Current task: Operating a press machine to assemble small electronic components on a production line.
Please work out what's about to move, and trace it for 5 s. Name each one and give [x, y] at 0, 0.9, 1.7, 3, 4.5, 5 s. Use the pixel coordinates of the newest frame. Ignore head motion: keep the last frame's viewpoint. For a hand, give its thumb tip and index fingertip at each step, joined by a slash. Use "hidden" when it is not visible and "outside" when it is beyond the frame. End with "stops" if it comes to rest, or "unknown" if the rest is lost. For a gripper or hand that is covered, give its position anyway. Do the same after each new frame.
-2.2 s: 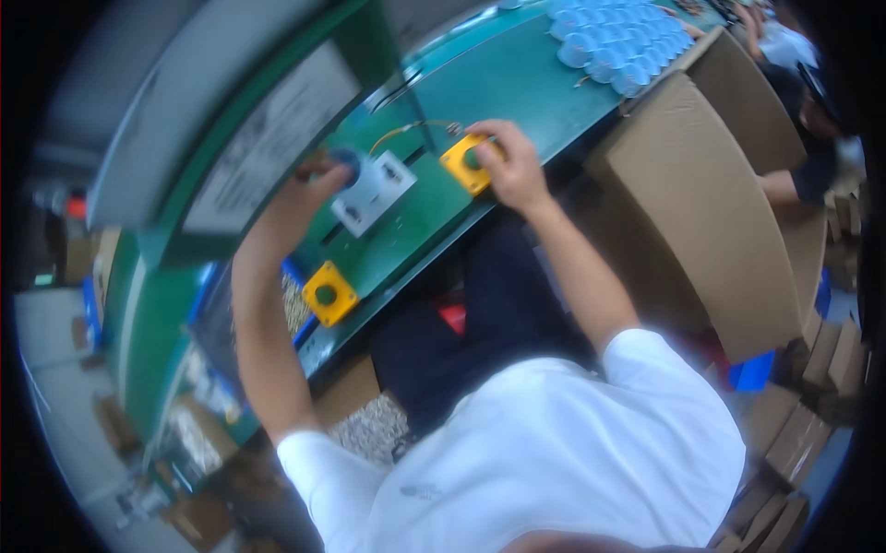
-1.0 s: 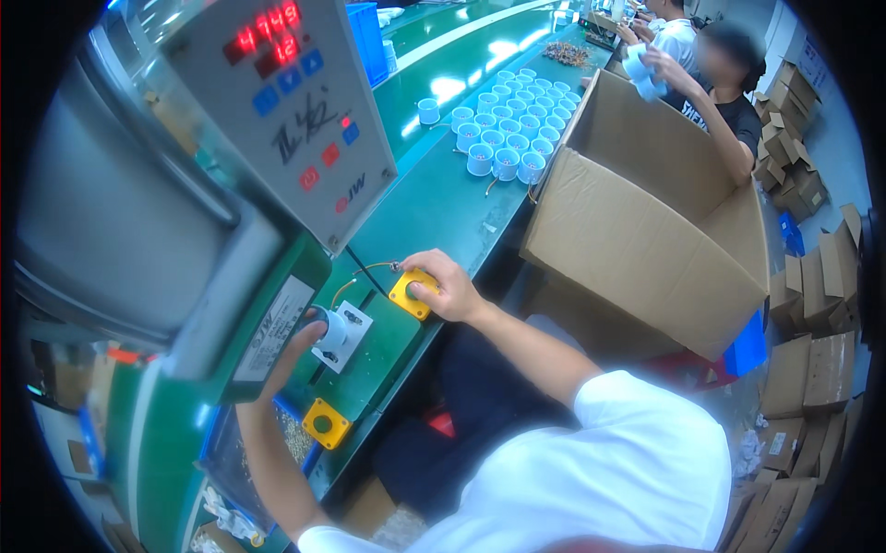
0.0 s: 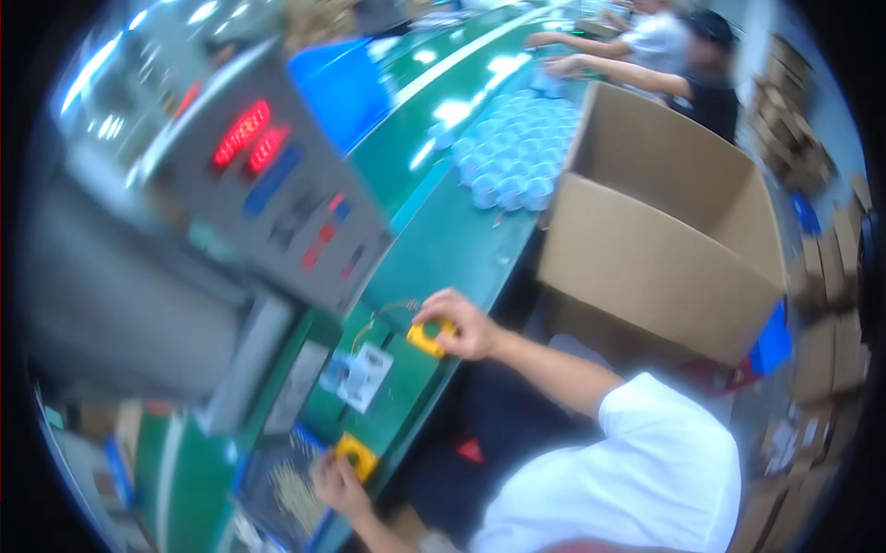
light blue plastic cup housing: [343, 373] [343, 373] [418, 271] hidden [454, 139] [454, 139]
light blue plastic cup housing: [485, 192] [485, 192] [485, 192] [351, 363] stops
left hand: [345, 458]/[342, 457] [316, 454]/[315, 450] [313, 455]/[310, 452] [318, 450]/[313, 446] [350, 449]/[343, 449] [298, 437]/[290, 439]
right hand: [441, 338]/[425, 321] [404, 338]/[395, 309] [394, 297]/[418, 246] [356, 385]/[347, 346] [430, 350]/[423, 333] [414, 350]/[407, 335]

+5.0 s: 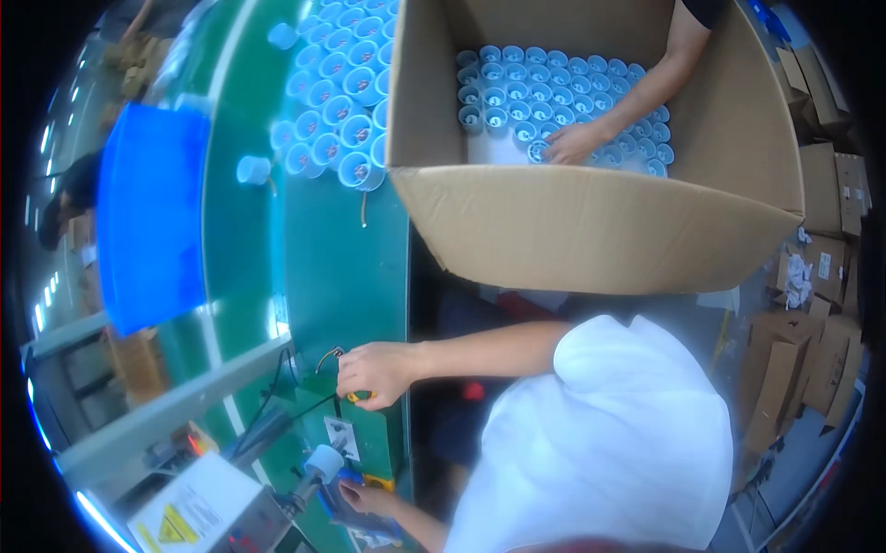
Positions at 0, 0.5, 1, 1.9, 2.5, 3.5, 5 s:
left hand: [342, 479]/[340, 479] [342, 478]/[336, 479] [327, 476]/[325, 475] [323, 455]/[314, 447] [381, 480]/[373, 478] [372, 485]/[368, 483] [373, 487]/[369, 485]
right hand: [362, 402]/[348, 394] [360, 404]/[349, 398] [365, 375]/[350, 368] [366, 381]/[351, 375] [371, 390]/[358, 378] [354, 461]/[317, 443] [300, 227]/[289, 194]

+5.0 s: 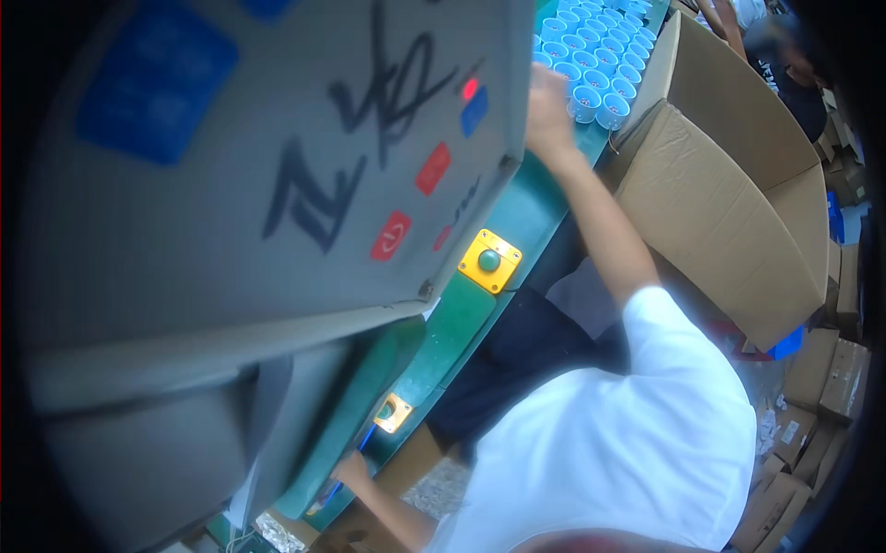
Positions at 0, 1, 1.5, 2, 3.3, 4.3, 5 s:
left hand: [339, 426]/[333, 423] [332, 426]/[327, 424] [332, 427]/[328, 426] [334, 427]/[330, 427] [371, 400]/[372, 401] [336, 373]/[332, 374] [362, 316]/[351, 307]
right hand: [495, 101]/[510, 73] [395, 352]/[370, 344] [387, 356]/[363, 321] [388, 354]/[368, 316] [479, 265]/[475, 251] [482, 247]/[475, 245] unknown

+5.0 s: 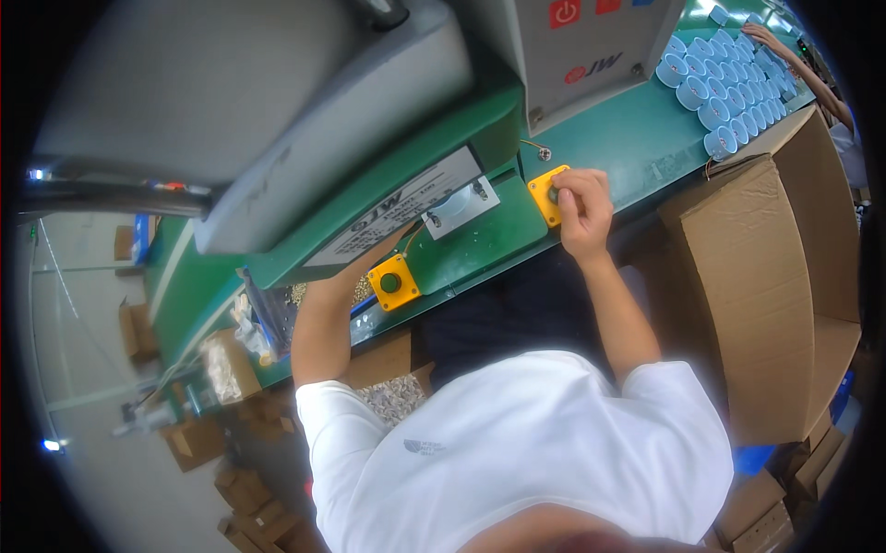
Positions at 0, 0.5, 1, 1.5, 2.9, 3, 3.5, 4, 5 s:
left hand: [431, 177]/[425, 167] [398, 292]/[388, 283] [387, 278]/[376, 273] [346, 277]/[343, 273] [347, 273]/[345, 270] [347, 272]/[343, 266] [331, 277]/[329, 272] [342, 271]/[340, 267] [332, 273]/[326, 272]

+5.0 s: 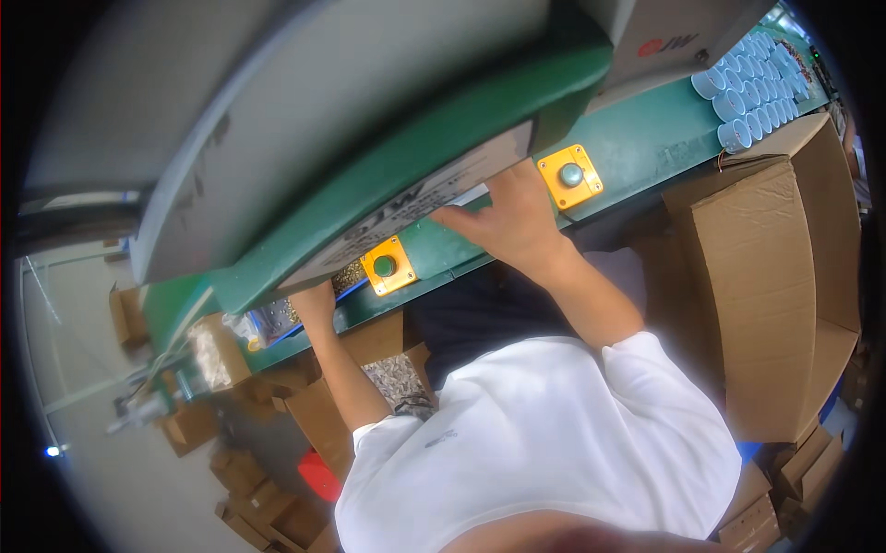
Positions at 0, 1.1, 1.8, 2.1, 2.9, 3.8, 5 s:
left hand: [321, 251]/[314, 250] [385, 268]/[384, 264] [391, 227]/[390, 216] [395, 228]/[391, 214] [368, 172]/[350, 146] [396, 267]/[387, 259] [325, 249]/[322, 244]
right hand: [430, 208]/[445, 143] [579, 184]/[574, 168] [574, 168]/[574, 147] [573, 169]/[572, 148] [572, 169]/[569, 152] [576, 185]/[574, 170] [562, 190]/[564, 167]

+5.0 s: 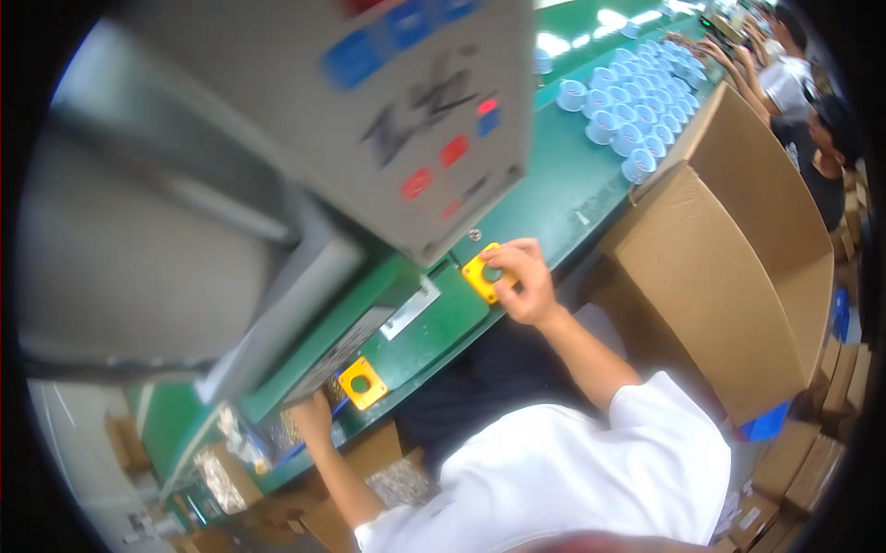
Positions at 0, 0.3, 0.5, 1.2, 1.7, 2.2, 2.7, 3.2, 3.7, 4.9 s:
light blue plastic cup housing: [572, 95] [572, 95] [572, 95] [572, 95] [572, 95] [557, 172] hidden hidden hidden [376, 303]
left hand: [312, 377]/[309, 373] [324, 371]/[315, 364] [322, 377]/[315, 370] [311, 379]/[306, 372] [312, 380]/[308, 374] [314, 377]/[309, 372] [313, 372]/[307, 369] [316, 375]/[310, 373] [356, 386]/[355, 381] [352, 364]/[352, 363]
right hand: [497, 282]/[494, 263] [506, 277]/[501, 260] [505, 275]/[499, 259] [443, 278]/[459, 218] [494, 93]/[509, 70] [527, 173]/[541, 132] [398, 320]/[394, 268] [392, 326]/[383, 271] [477, 273]/[482, 256] [497, 275]/[490, 265]

